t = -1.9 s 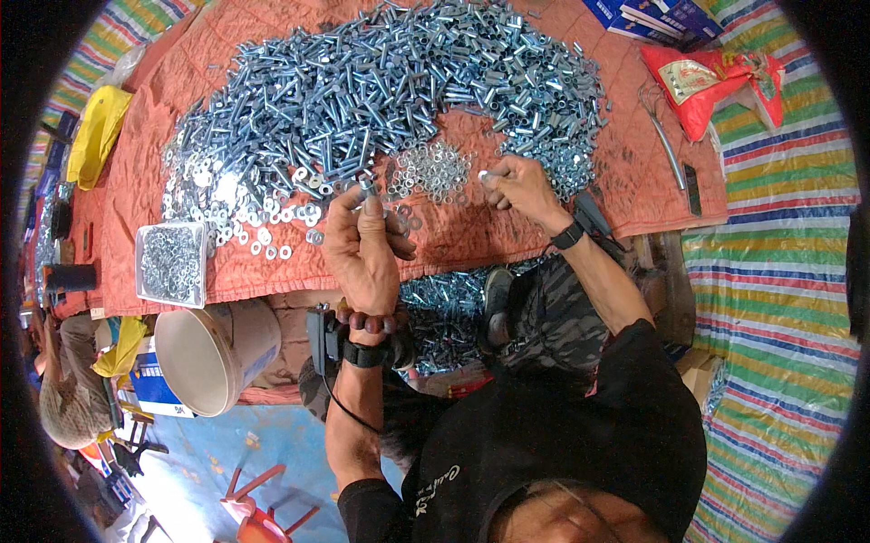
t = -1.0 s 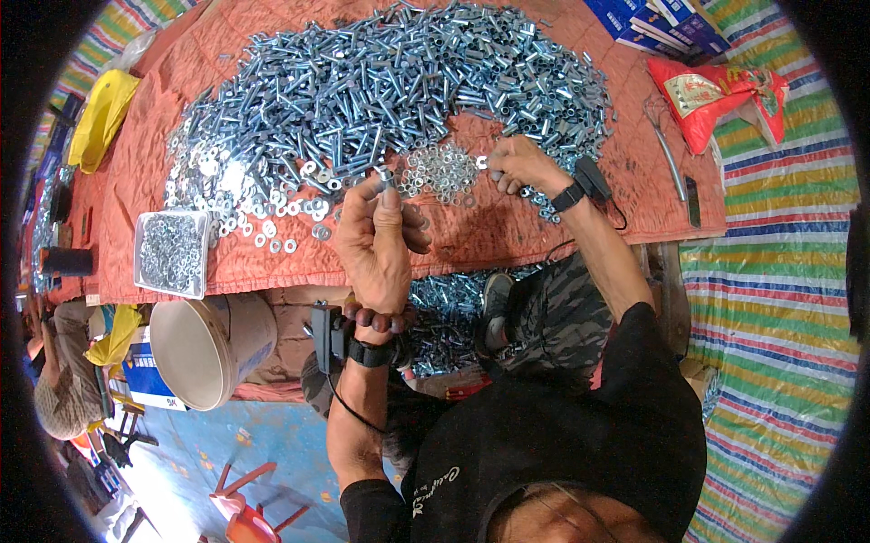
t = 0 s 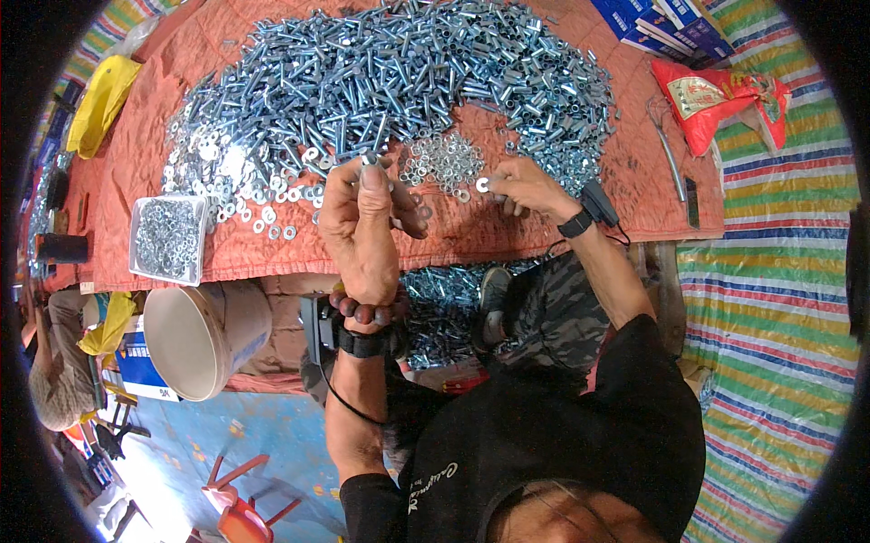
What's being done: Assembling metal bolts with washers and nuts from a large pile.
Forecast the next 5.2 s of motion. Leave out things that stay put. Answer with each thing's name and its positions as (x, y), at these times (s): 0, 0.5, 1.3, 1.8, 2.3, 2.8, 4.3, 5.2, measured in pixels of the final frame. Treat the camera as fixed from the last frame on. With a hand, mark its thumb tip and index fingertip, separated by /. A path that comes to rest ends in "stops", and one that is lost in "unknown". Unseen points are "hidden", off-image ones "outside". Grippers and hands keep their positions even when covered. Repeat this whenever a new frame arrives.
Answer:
steel bolt with sleeve: (370, 160) (374, 153) (436, 185) (457, 184) (455, 187) (445, 175) (477, 198) (483, 210)
flat steel washer: (483, 185) (473, 181) (478, 176) (475, 181) (464, 182) (446, 170) (480, 194) hidden
small hex nut: hidden hidden hidden hidden hidden hidden (490, 183) (492, 206)
left hand: (368, 167)/(392, 169) (371, 165)/(388, 162) (441, 186)/(438, 178) (455, 196)/(454, 184) (455, 196)/(456, 187) (448, 186)/(448, 183) (478, 208)/(477, 214) (479, 215)/(477, 204)
right hand: (487, 185)/(492, 195) (480, 181)/(484, 191) (487, 169)/(484, 184) (488, 176)/(486, 192) (489, 167)/(485, 181) (540, 149)/(536, 147) (503, 193)/(498, 176) (500, 209)/(506, 193)

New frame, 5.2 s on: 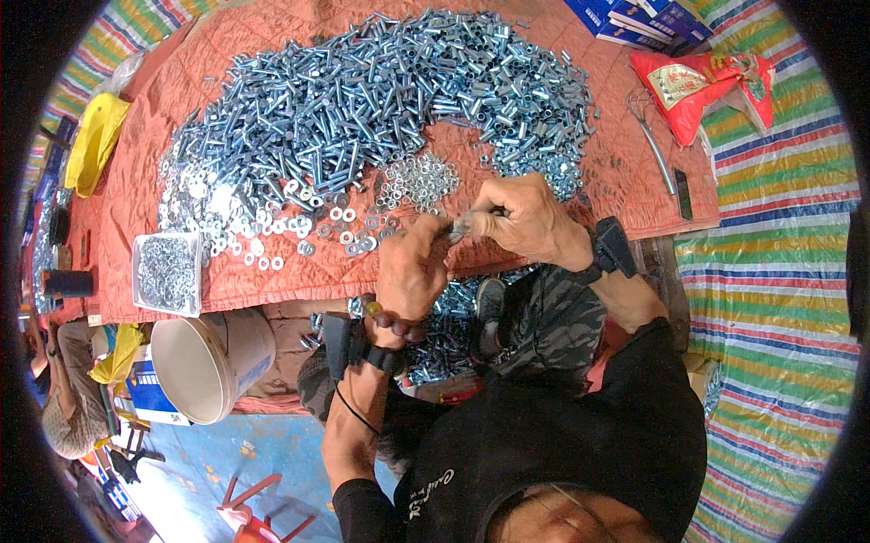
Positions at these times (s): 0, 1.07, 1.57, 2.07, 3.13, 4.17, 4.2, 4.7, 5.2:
steel bolt with sleeve: (453, 232) (493, 256) hidden hidden hidden hidden hidden hidden hidden
small hex nut: (461, 227) (501, 254) hidden hidden hidden hidden hidden hidden hidden
long steel bolt: hidden hidden hidden (446, 226) (463, 236) (445, 211) (446, 212) (447, 207) (446, 217)
steel expansion sleeve: hidden hidden hidden hidden (489, 114) (466, 191) (467, 193) (464, 184) (471, 211)
left hand: (450, 236)/(447, 226) (462, 271)/(471, 255) (433, 300)/(437, 268) (385, 307)/(394, 275) (376, 340)/(389, 313) (434, 221)/(437, 224) (435, 221)/(438, 224) (435, 218)/(436, 221) (432, 226)/(431, 224)
right hand: (467, 230)/(474, 213) (473, 160)/(473, 165) (426, 140)/(438, 143) (462, 148)/(461, 147) (493, 123)/(489, 113) (478, 189)/(455, 176) (479, 189)/(456, 177) (478, 185)/(465, 170) (478, 218)/(463, 203)

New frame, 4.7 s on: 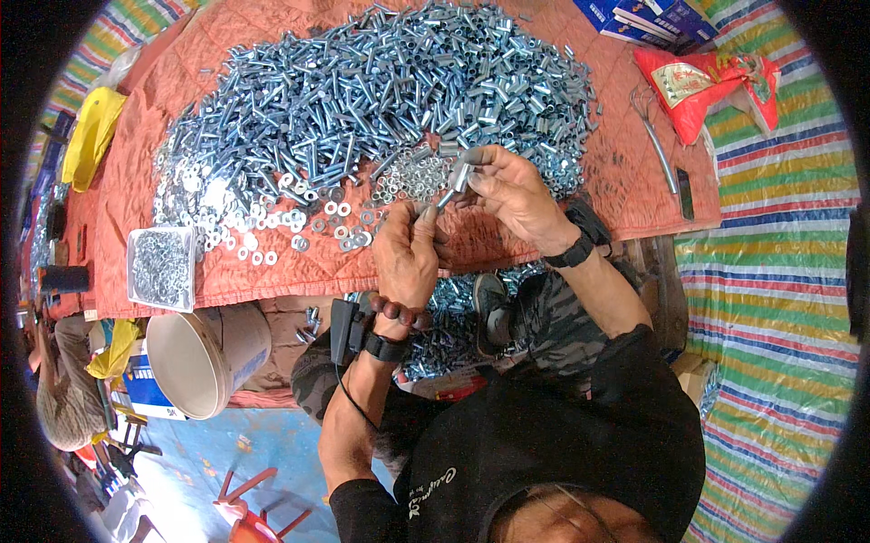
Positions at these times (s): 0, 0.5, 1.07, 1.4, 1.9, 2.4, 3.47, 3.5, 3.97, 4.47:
long steel bolt: (444, 200) (443, 210) (444, 234) (445, 250) (416, 232) (402, 229) (436, 235) (435, 234) (439, 238) (430, 228)
steel expansion sleeve: (462, 176) (468, 204) (460, 226) (447, 247) (414, 240) (401, 237) (433, 240) (432, 240) (436, 243) (429, 233)
left hand: (431, 211)/(433, 214) (428, 219)/(428, 217) (443, 242)/(449, 229) (449, 257)/(451, 242) (421, 244)/(424, 242) (409, 238)/(414, 240) (430, 247)/(431, 235) (431, 246)/(431, 235) (431, 250)/(435, 234) (432, 238)/(433, 228)
right hand: (476, 177)/(463, 161) (475, 211)/(460, 196) (459, 232)/(453, 209) (454, 246)/(449, 236) (435, 208)/(440, 200) (443, 211)/(444, 210) (447, 207)/(441, 211) (450, 206)/(443, 210) (455, 218)/(452, 223) (518, 184)/(518, 177)

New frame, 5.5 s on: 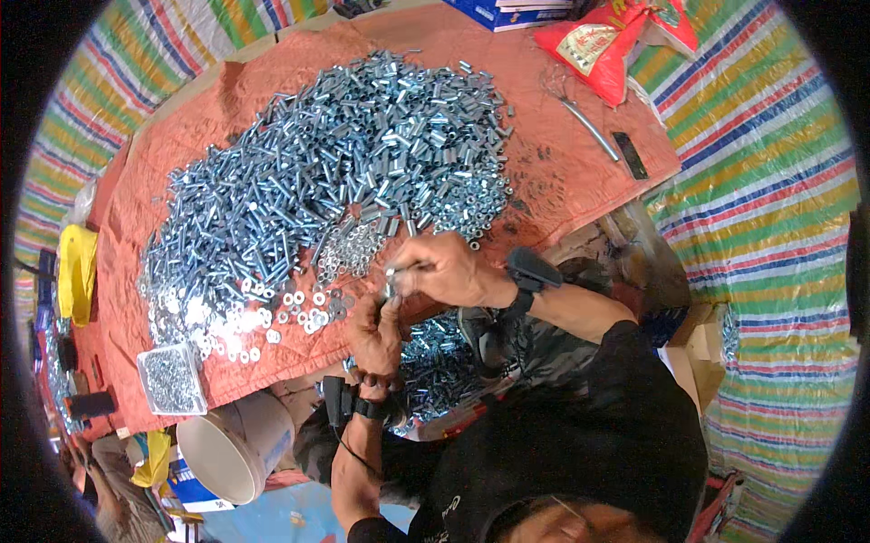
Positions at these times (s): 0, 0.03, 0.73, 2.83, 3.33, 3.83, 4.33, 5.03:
long steel bolt: hidden hidden hidden hidden hidden (316, 248) (338, 270) (346, 272)
steel expansion sleeve: hidden hidden hidden hidden hidden (380, 226) (357, 234) (362, 254)
left hand: (392, 298)/(392, 302) (393, 296)/(392, 301) (390, 303)/(386, 296) (343, 326)/(340, 320) (308, 281)/(305, 272) (309, 265)/(308, 261) (338, 277)/(334, 263) (340, 292)/(337, 277)
right hand: (396, 286)/(392, 280) (399, 278)/(395, 270) (403, 291)/(388, 277) (406, 222)/(402, 214) (392, 227)/(382, 215) (383, 229)/(379, 218) (362, 234)/(346, 230) (369, 250)/(361, 249)

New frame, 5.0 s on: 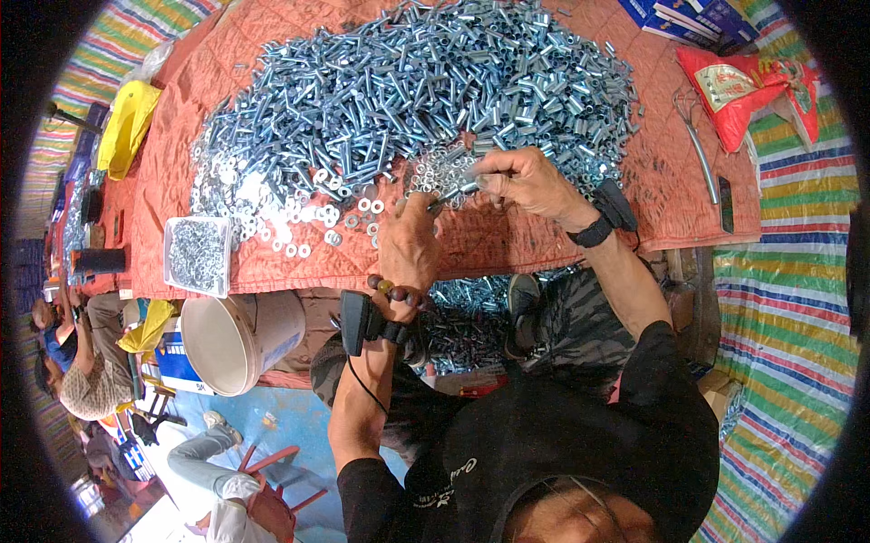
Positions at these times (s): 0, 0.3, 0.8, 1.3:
long steel bolt: (444, 198) (451, 213) (485, 246) hidden
steel expansion sleeve: (470, 187) (463, 207) (483, 250) hidden
left hand: (430, 217)/(433, 200) (451, 227)/(451, 203) (482, 261)/(483, 250) (499, 302)/(512, 288)
right hand: (480, 186)/(470, 181) (473, 205)/(466, 193) (467, 201)/(471, 209) (436, 222)/(433, 209)

